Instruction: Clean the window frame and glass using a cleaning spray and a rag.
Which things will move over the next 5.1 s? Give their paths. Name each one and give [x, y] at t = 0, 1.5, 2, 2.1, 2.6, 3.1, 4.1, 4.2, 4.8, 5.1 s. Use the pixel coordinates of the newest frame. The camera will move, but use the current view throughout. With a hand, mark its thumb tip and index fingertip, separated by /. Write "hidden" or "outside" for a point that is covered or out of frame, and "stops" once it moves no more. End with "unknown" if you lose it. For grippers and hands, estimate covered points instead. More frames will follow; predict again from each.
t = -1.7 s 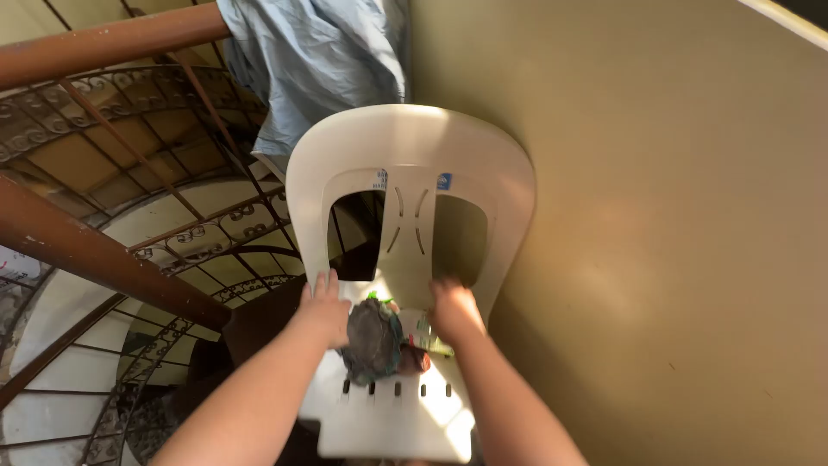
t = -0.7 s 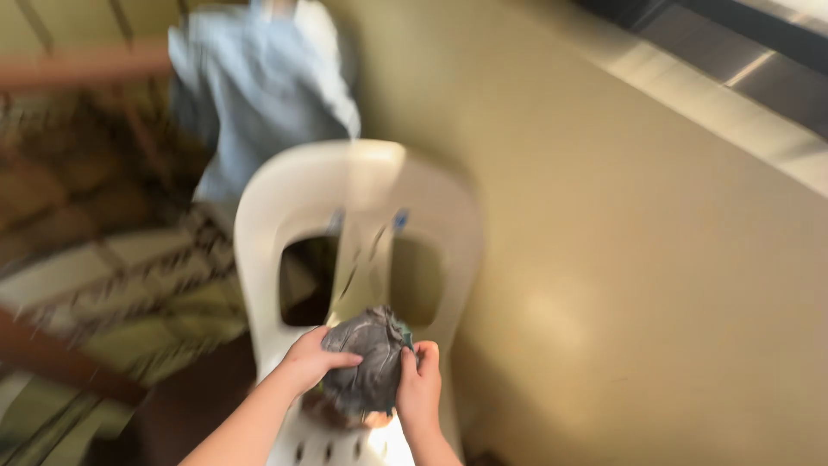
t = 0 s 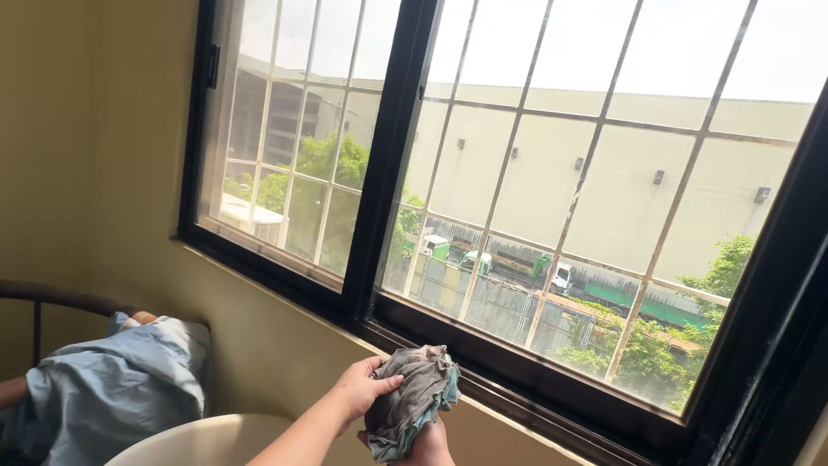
gray-green cleaning rag: [413, 400] hidden hidden hidden [427, 225] [453, 294] [624, 400] [616, 428] [377, 278] [398, 293]

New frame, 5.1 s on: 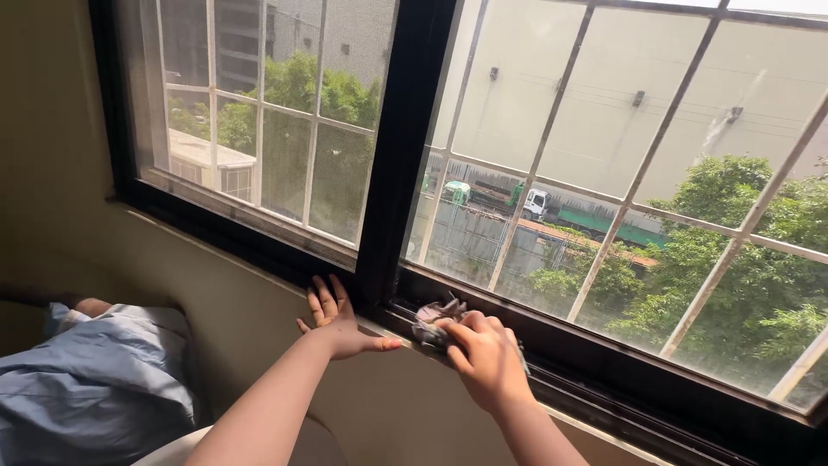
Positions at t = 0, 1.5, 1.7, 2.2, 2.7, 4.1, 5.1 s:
gray-green cleaning rag: [449, 326] [391, 301] [426, 323] [389, 305] [440, 305] [423, 344] [509, 386]
left hand: [399, 354]/[333, 275] [388, 343]/[335, 274] [384, 355]/[335, 274] [385, 352]/[338, 275] [388, 357]/[341, 274] [381, 289]/[330, 271] [382, 290]/[333, 270]
right hand: [451, 347]/[441, 326] [366, 316]/[365, 298] [418, 321]/[415, 312] [379, 330]/[380, 293] [444, 291]/[435, 281] [402, 336]/[403, 322] [488, 373]/[491, 363]

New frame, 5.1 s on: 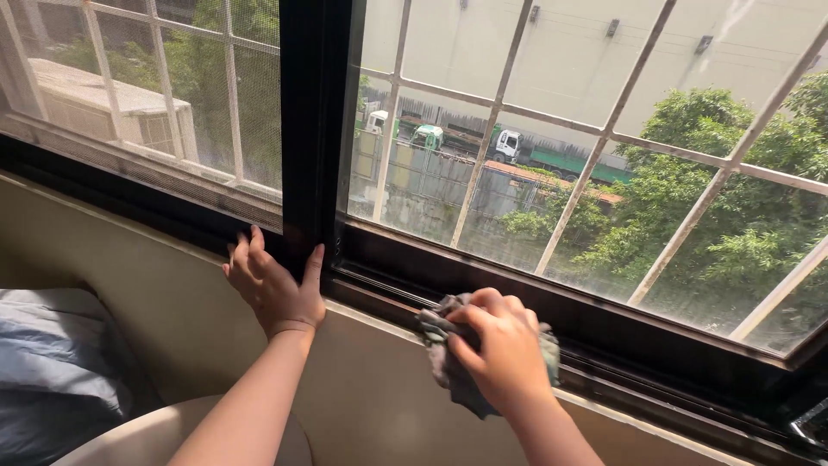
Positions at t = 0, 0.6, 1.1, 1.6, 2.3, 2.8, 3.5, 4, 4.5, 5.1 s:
gray-green cleaning rag: [479, 349] [382, 302] [605, 392] [381, 306] [691, 401] [518, 347] [607, 376] [776, 401] [533, 347] [610, 383]
left hand: [322, 248]/[254, 227] [336, 251]/[272, 233] [334, 253]/[268, 234] [332, 251]/[268, 230] [474, 315]/[472, 303] [470, 312]/[473, 287] [466, 304]/[468, 277] [470, 306]/[472, 278] [429, 300]/[433, 282] [472, 309]/[486, 293]
right hand: [453, 337]/[457, 324] [354, 269]/[362, 265] [599, 351]/[595, 351] [369, 274]/[372, 274] [689, 369]/[687, 373] [503, 337]/[506, 319] [607, 349]/[619, 349] [764, 375]/[780, 365] [489, 349]/[496, 324] [636, 383]/[639, 354]

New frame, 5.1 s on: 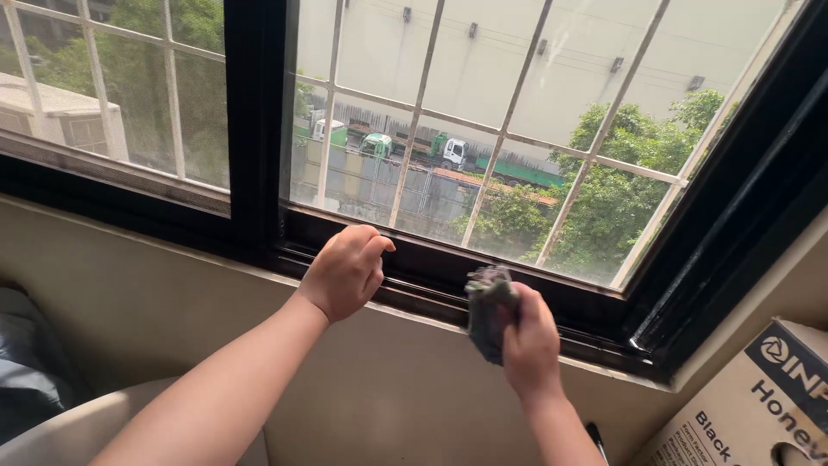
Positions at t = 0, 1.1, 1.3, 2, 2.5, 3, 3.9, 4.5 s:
gray-green cleaning rag: [490, 312] [370, 287] [380, 286] [654, 369] [640, 360] [435, 316] [127, 256] outside
left hand: [377, 263]/[387, 247] [335, 271]/[334, 268] [340, 289]/[347, 279] [598, 381]/[636, 327] [602, 364]/[616, 340] [399, 322]/[420, 303] [62, 260]/[77, 252] outside
right hand: [508, 309]/[509, 287] [319, 306]/[324, 278] [343, 309]/[342, 290] [602, 377]/[613, 354] [597, 371]/[613, 349] [424, 339]/[418, 314] [87, 270]/[91, 258] outside

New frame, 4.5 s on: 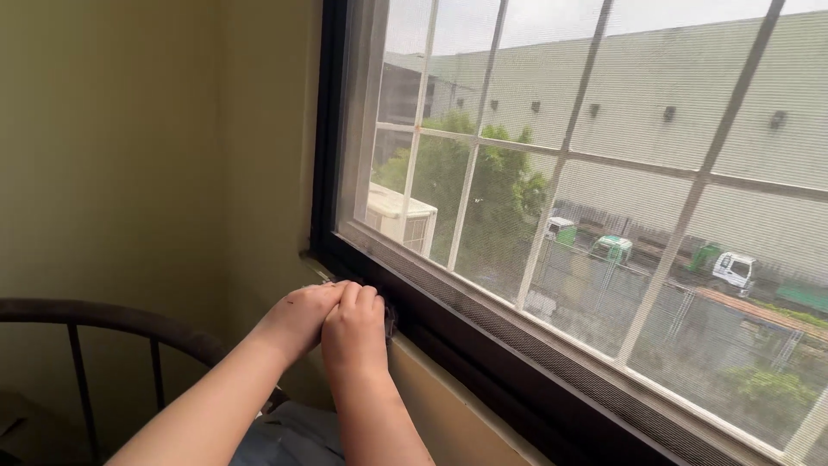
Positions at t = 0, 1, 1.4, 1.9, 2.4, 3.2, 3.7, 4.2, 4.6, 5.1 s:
gray-green cleaning rag: [375, 315] [327, 271] [394, 327] outside outside outside outside hidden outside outside
left hand: [339, 305]/[345, 301] [317, 281]/[323, 275] [366, 329]/[378, 319] outside outside outside outside unknown
right hand: [344, 319]/[352, 293] [317, 294]/[327, 279] [372, 348]/[380, 325] outside outside outside outside unknown

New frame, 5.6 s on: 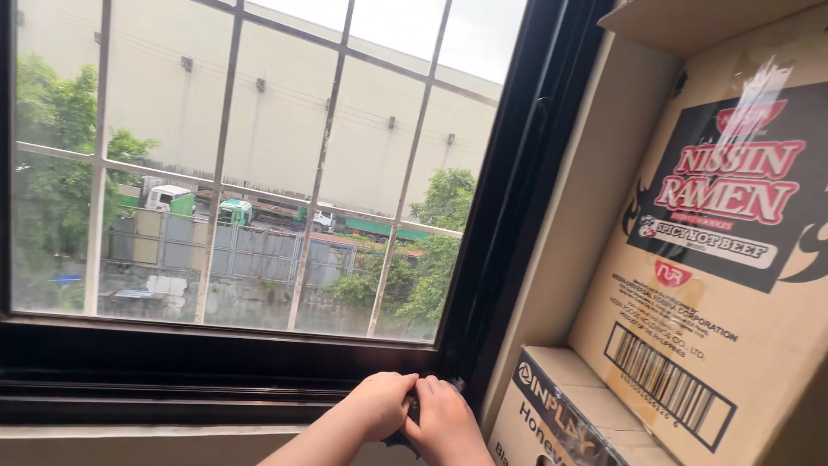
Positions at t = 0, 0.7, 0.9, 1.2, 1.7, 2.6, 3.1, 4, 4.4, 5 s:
gray-green cleaning rag: [414, 414] [415, 314] [443, 305] [436, 329] [448, 295] [495, 228] [487, 174] [476, 210] [464, 252] [478, 219]
black-framed clear glass sliding window panel: [252, 155] [252, 155] [252, 155] [252, 155] [252, 155] [252, 155] [252, 155] [213, 156] [216, 162] [193, 154]
left hand: [408, 399]/[412, 387] [397, 296]/[395, 280] [421, 310]/[424, 303] [458, 374]/[437, 333] [437, 308]/[437, 303] [433, 230]/[438, 209] [425, 220]/[430, 193] [446, 247]/[454, 242] [440, 252]/[445, 246] [422, 262]/[428, 240]
right hand: [402, 409]/[415, 392] [454, 314]/[461, 309] [472, 313]/[477, 306] [454, 319]/[458, 314] [417, 325]/[413, 298] [472, 258]/[480, 228] [480, 188]/[483, 173] [472, 227]/[464, 213] [454, 271]/[449, 252] [456, 252]/[458, 227]

